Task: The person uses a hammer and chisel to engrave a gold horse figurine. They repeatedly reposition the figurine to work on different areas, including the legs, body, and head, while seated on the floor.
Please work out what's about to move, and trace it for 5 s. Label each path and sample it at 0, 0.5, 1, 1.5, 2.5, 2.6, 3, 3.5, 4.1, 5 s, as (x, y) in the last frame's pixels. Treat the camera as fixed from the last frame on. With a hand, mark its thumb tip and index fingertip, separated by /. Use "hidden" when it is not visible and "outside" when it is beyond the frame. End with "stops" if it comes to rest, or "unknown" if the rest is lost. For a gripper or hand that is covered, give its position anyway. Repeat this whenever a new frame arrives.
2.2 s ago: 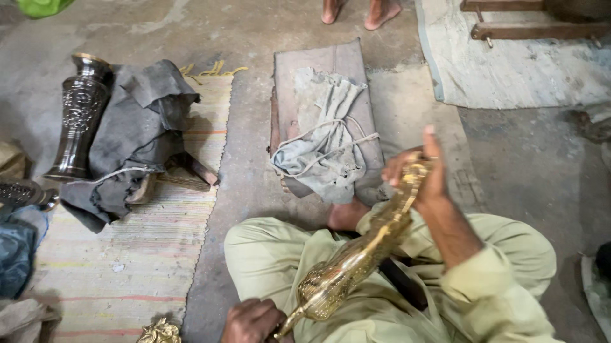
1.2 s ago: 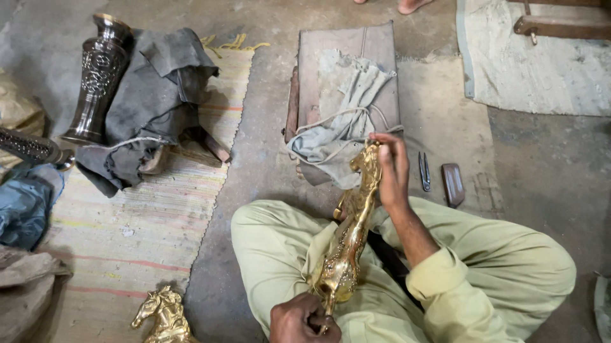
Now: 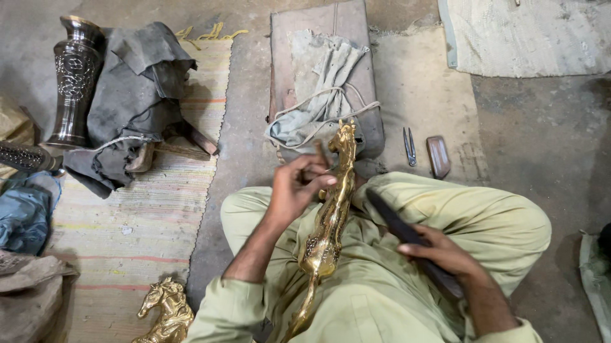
dark wooden hammer stick: (412, 242) (452, 192) (464, 174) (464, 170) (465, 156) (471, 151) (468, 149) (459, 147) (457, 135) (436, 156)
small chisel: (323, 160) (360, 157) (360, 168) (362, 171) (356, 162) (359, 164) (361, 165) (359, 170) (357, 164) (351, 166)
left hand: (331, 177)/(328, 160) (350, 170)/(364, 151) (353, 173)/(362, 163) (351, 173)/(363, 162) (338, 178)/(360, 160) (338, 180)/(360, 161) (345, 183)/(360, 162) (347, 182)/(357, 164) (347, 181)/(355, 161) (346, 181)/(351, 163)
right hand: (404, 250)/(405, 236) (440, 221)/(448, 204) (468, 176)/(464, 152) (469, 182)/(469, 149) (469, 169)/(467, 136) (470, 168)/(473, 132) (469, 160)/(470, 131) (469, 165)/(466, 134) (467, 152)/(467, 122) (438, 182)/(440, 159)

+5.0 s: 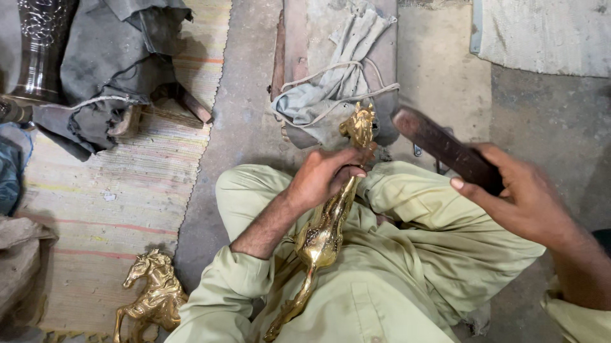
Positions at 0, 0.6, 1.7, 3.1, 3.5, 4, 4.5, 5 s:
dark wooden hammer stick: (463, 158) (513, 142) (525, 154) (499, 159) (520, 151) (465, 176) (395, 262) (395, 262)
small chisel: (366, 157) (369, 163) (364, 179) (357, 180) (360, 189) (312, 176) (294, 204) (301, 213)
left hand: (358, 172)/(366, 154) (363, 176)/(368, 159) (340, 189)/(361, 175) (338, 194)/(352, 182) (335, 198)/(358, 183) (319, 191)/(318, 186) (308, 206)/(302, 213) (304, 217)/(319, 211)
right hand: (459, 186)/(463, 159) (490, 159)/(500, 133) (482, 170)/(489, 151) (488, 181)/(479, 163) (480, 172)/(491, 152) (467, 209)/(474, 188) (422, 201)/(416, 184) (367, 141)/(370, 120)

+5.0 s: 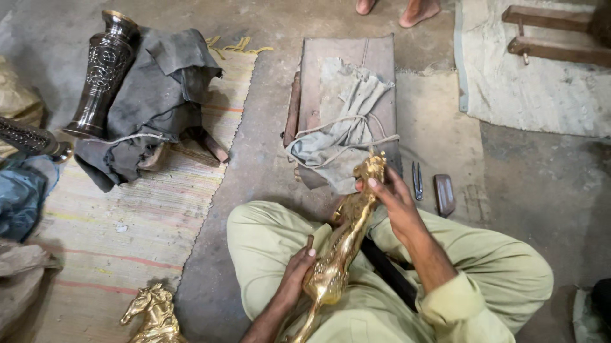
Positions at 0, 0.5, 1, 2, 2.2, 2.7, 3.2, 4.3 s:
gold horse figurine: (344, 242) (368, 252) (345, 214) (329, 228) (332, 226) (340, 218) (375, 218) (363, 217)
small chisel: (308, 248) (311, 252) (305, 239) (223, 238) (262, 223) (258, 246) (308, 241) (307, 208)
left hand: (312, 251)/(326, 247) (319, 256)/(306, 259) (310, 234)/(305, 238) (267, 239)/(241, 228) (296, 223)/(273, 230) (307, 243)/(281, 254) (347, 239)/(329, 254) (325, 208)/(318, 218)
right hand: (371, 181)/(373, 163) (429, 281)/(444, 217) (417, 229)/(418, 196) (390, 202)/(352, 190) (383, 187)/(354, 177) (400, 155)/(381, 149) (421, 141)/(399, 146) (411, 195)/(408, 192)

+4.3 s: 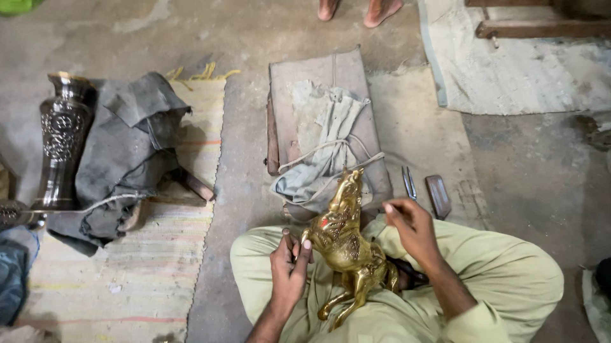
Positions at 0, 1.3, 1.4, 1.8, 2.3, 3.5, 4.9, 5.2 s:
gold horse figurine: (346, 244) (334, 247) (331, 242) (328, 238) stops
dark wooden hammer stick: (411, 274) (417, 269) (428, 271) (477, 259) (428, 229) (407, 100) (402, 106) (404, 94)
small chisel: (288, 244) (288, 239) (286, 241) (278, 216) (312, 162) (343, 151) stops
left hand: (307, 241)/(301, 252) (290, 240)/(293, 231) (290, 241)/(295, 232) (277, 227)/(284, 220) (318, 177)/(321, 160) (347, 168)/(347, 156) (340, 169)/(346, 156) (341, 168)/(343, 155)
right hand: (389, 210)/(386, 206) (428, 279)/(436, 275) (458, 285)/(461, 289) (480, 291)/(466, 277) (424, 240)/(420, 240) (424, 137)/(427, 123) (423, 127)/(422, 112) (423, 124)/(426, 109)

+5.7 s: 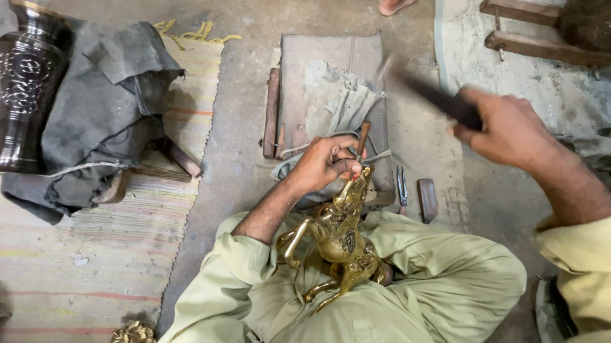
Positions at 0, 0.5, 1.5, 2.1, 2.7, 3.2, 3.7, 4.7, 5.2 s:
dark wooden hammer stick: (456, 107) (455, 125) (451, 125) (451, 114) (450, 127) (449, 130) (451, 128) (444, 126) (444, 138)
small chisel: (361, 149) (360, 150) (356, 158) (359, 157) (356, 159) stops
left hand: (360, 169)/(364, 157) (358, 170)/(362, 158) (357, 174)/(360, 160) (355, 175)/(363, 166) (356, 179)/(359, 165) (354, 177)/(360, 167) stops
right hand: (452, 133)/(461, 113) (454, 135)/(452, 115) (451, 137)/(451, 117) (443, 136)/(446, 118) (450, 143)/(447, 127) (446, 143)/(448, 126) (451, 142)/(449, 125) (443, 148)/(446, 132) (446, 146)/(440, 132)

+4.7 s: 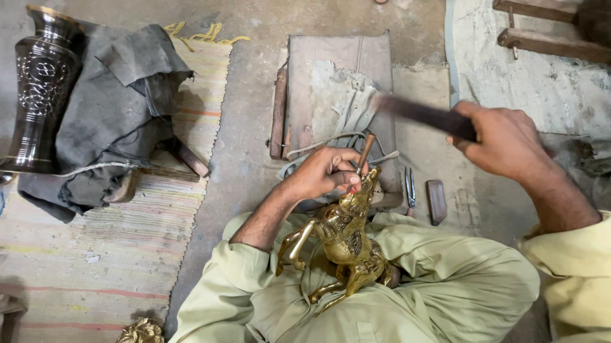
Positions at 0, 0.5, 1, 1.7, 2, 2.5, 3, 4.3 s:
gold horse figurine: (347, 239) (347, 239) (347, 239) (347, 239) (347, 239) (347, 239) (355, 258) outside
dark wooden hammer stick: (454, 124) (453, 136) (454, 145) (447, 149) (461, 190) (440, 232) (453, 256) hidden
small chisel: (362, 160) (363, 159) (369, 168) (359, 163) (290, 181) (276, 230) (286, 238) outside
left hand: (358, 179)/(366, 171) (361, 179)/(367, 170) (359, 183)/(366, 176) (357, 179)/(363, 171) (289, 188)/(290, 189) (289, 231)/(282, 234) (300, 241)/(293, 247) outside
right hand: (452, 147)/(456, 131) (455, 145)/(450, 130) (452, 154)/(446, 139) (449, 165)/(447, 153) (442, 206)/(445, 198) (435, 244)/(446, 220) (379, 231)/(408, 183) (399, 282)/(451, 253)

